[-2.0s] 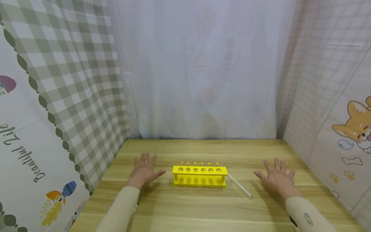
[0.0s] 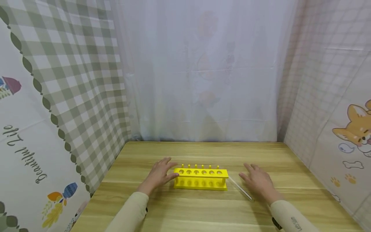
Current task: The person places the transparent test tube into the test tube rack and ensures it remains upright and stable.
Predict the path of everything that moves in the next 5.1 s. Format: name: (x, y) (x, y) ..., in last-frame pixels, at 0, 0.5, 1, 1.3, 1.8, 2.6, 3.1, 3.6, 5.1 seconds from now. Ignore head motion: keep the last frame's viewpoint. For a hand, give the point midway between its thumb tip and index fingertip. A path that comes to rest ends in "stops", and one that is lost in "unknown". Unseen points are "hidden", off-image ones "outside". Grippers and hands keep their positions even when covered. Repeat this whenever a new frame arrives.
transparent test tube: (241, 188) (241, 188) (237, 183) (236, 180) (233, 176) (238, 164) (234, 151) (237, 145) (223, 154)
right hand: (247, 169) (243, 171) (238, 175) (237, 177) (240, 179) (242, 163) (240, 155) (240, 148) (225, 160)

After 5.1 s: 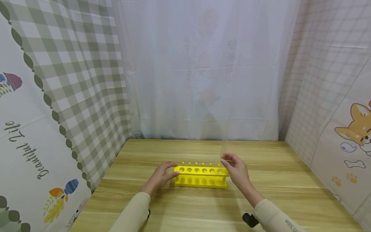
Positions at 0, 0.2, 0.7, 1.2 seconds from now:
transparent test tube: (224, 152) (223, 155) (221, 163) (221, 165)
right hand: (226, 158) (225, 161) (224, 165) (225, 166)

